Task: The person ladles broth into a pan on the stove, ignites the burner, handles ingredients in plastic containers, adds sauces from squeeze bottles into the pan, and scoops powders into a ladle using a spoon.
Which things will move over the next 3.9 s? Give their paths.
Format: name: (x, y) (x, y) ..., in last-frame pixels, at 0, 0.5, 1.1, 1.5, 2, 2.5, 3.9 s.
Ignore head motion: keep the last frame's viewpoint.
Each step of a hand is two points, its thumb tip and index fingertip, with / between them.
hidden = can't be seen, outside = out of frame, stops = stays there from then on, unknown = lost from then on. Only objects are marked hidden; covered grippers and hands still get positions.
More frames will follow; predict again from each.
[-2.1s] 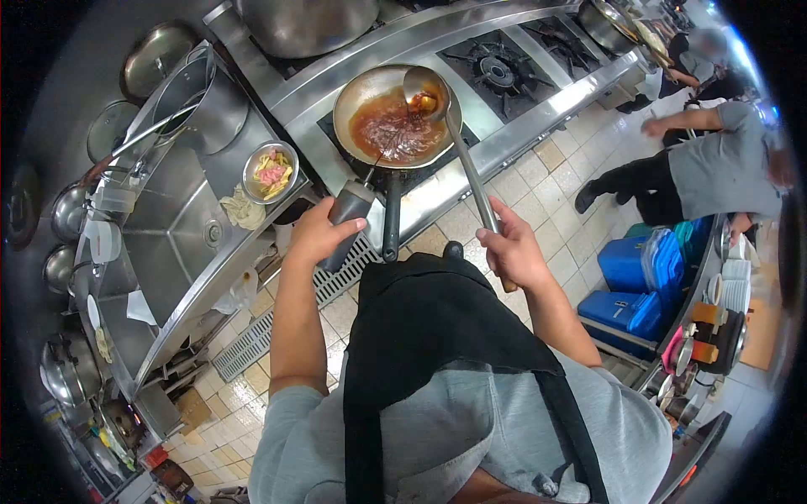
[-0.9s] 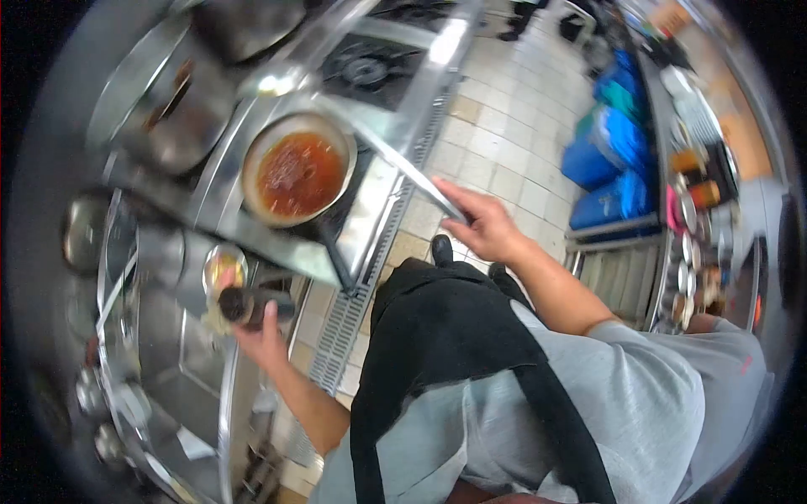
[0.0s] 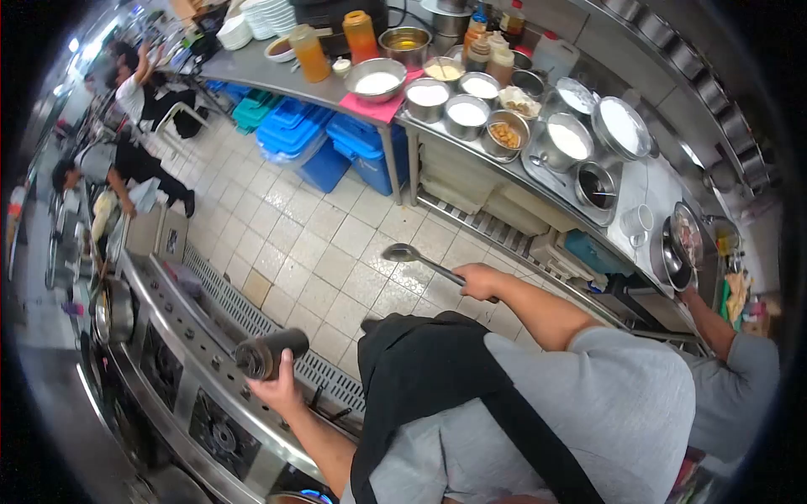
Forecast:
steel ladle with wooden grip: (435, 267) (518, 281) (527, 272) (532, 266) (492, 278) (501, 262) (280, 300)
dark sauce squeeze bottle: (272, 352) (346, 56) (459, 21) (468, 22) (468, 22) (468, 22) hidden
translucent white squeeze bottle: hidden (496, 44) (496, 44) (496, 44) (499, 44) outside (228, 364)
left hand: (284, 353)/(252, 345) (359, 77)/(338, 57) (461, 35)/(447, 21) (480, 27)/(474, 12) (492, 49)/(501, 42) outside (244, 344)/(227, 370)
right hand: (463, 290)/(455, 280) (515, 300)/(518, 303) (525, 318)/(528, 322) (527, 286)/(529, 283) (489, 328)/(493, 325) (515, 301)/(517, 298) (329, 255)/(311, 265)

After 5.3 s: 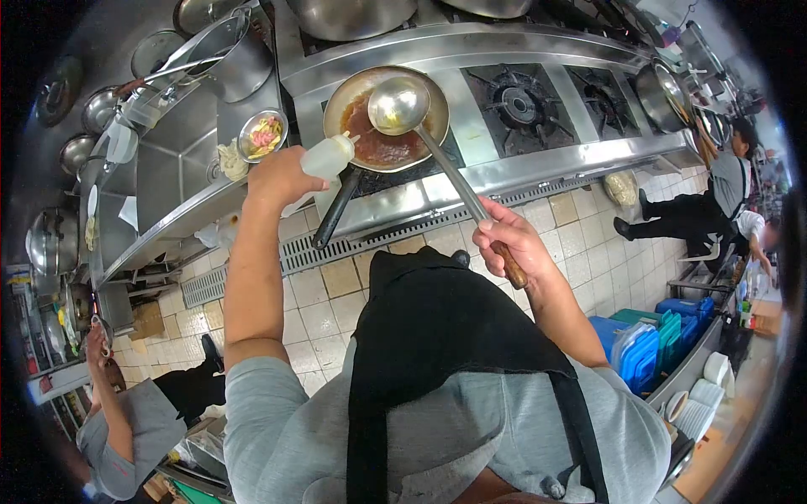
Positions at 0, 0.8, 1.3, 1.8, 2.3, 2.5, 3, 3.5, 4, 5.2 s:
steel ladle with wooden grip: (448, 169) (446, 168) (454, 193) (476, 217) (587, 316) (572, 407) (497, 468) (461, 453) (454, 440) (458, 448)
translucent white squeeze bottle: (318, 166) (315, 163) (303, 175) (299, 164) (448, 209) (573, 296) (580, 481) outside outside outside
left hand: (324, 187)/(304, 164) (318, 183)/(300, 161) (309, 187)/(294, 167) (312, 175)/(303, 156) (466, 240)/(460, 193) (573, 328)/(592, 296) outside outside outside outside
right hand: (487, 223)/(473, 201) (485, 224)/(472, 200) (479, 233)/(467, 208) (468, 245)/(477, 203) (554, 382)/(572, 349) (539, 441)/(556, 421) (467, 475)/(475, 473) (445, 449)/(443, 450) (448, 434)/(435, 432) (454, 442)/(442, 443)

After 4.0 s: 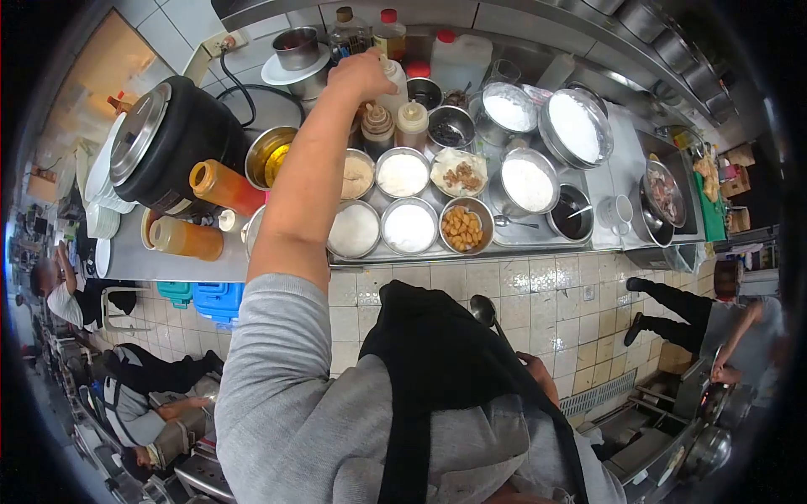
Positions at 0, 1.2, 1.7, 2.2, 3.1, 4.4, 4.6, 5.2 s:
steel ladle with wooden grip: (499, 333) (501, 330) (503, 319) (478, 336) (425, 368) outside outside outside
translucent white squeeze bottle: (391, 83) (390, 99) (390, 99) (390, 99) hidden hidden hidden hidden
orange sauce squeeze bottle: hidden (364, 103) (331, 71) (196, 340) outside outside outside outside
left hand: (392, 93)/(374, 58) (371, 100)/(347, 86) (335, 54)/(310, 53) (143, 378)/(113, 363) outside outside outside outside
right hand: (509, 369)/(515, 357) (510, 366)/(516, 349) (511, 357)/(512, 340) (519, 316)/(512, 305) (454, 355)/(437, 349) outside outside outside

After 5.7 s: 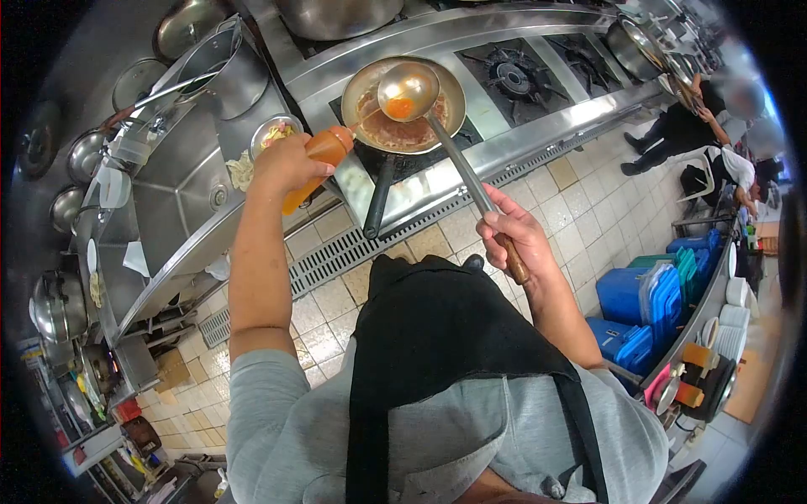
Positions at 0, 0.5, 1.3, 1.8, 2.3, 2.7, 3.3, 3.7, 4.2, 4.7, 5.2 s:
steel ladle with wooden grip: (455, 156) (458, 152) (457, 165) (482, 181) (474, 171) (445, 168) (559, 271) (560, 435) (520, 443) (524, 442) (558, 441)
orange sauce squeeze bottle: (315, 165) (315, 182) (273, 191) (328, 169) (332, 172) (291, 175) (429, 156) (661, 381) (689, 457) (654, 456) (650, 457)
left hand: (330, 172)/(311, 155) (328, 186)/(314, 169) (286, 194)/(258, 170) (351, 173)/(335, 146) (351, 175)/(332, 157) (305, 183)/(275, 157) (455, 173)/(429, 116) (652, 392)/(685, 367) (681, 459)/(700, 452) (651, 460)/(662, 454) (665, 428)/(664, 426)
right hand: (492, 215)/(481, 189) (492, 210)/(482, 185) (463, 208)/(459, 185) (491, 243)/(493, 201) (484, 235)/(484, 200) (453, 212)/(454, 191) (538, 332)/(555, 302) (533, 454)/(544, 445) (503, 449)/(505, 447) (516, 442)/(509, 444) (545, 450)/(544, 447)

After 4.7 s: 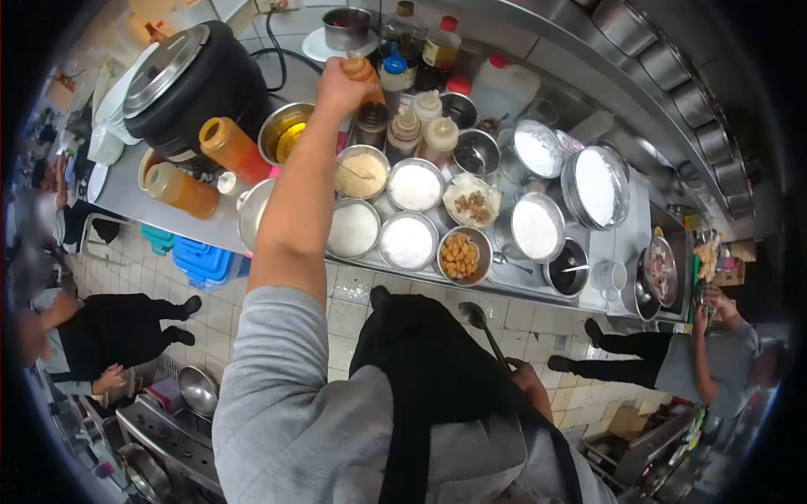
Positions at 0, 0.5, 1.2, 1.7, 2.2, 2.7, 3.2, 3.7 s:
steel ladle with wooden grip: (492, 340) (469, 325) (246, 407) (274, 395) (317, 355) (338, 344) (317, 372) (316, 394)
orange sauce squeeze bottle: (363, 81) (372, 95) (372, 95) (372, 95) (372, 95) (372, 95) hidden hidden
small metal spoon: (358, 174) (358, 174) (363, 174) (367, 174) (364, 163) (381, 159) (373, 203) (364, 216)
left hand: (374, 84)/(347, 62) (321, 233)/(316, 218) (266, 421)/(263, 409) (297, 451)/(300, 428) (333, 406)/(336, 382) (350, 391)/(357, 371) (329, 426)/(335, 403) (331, 442)/(335, 422)
right hand: (501, 377)/(505, 359) (493, 356)/(487, 338) (319, 213)/(331, 188) (360, 155)/(363, 151) (381, 154)/(379, 149) (414, 146)/(403, 145) (395, 200)/(389, 198) (393, 198)/(383, 198)

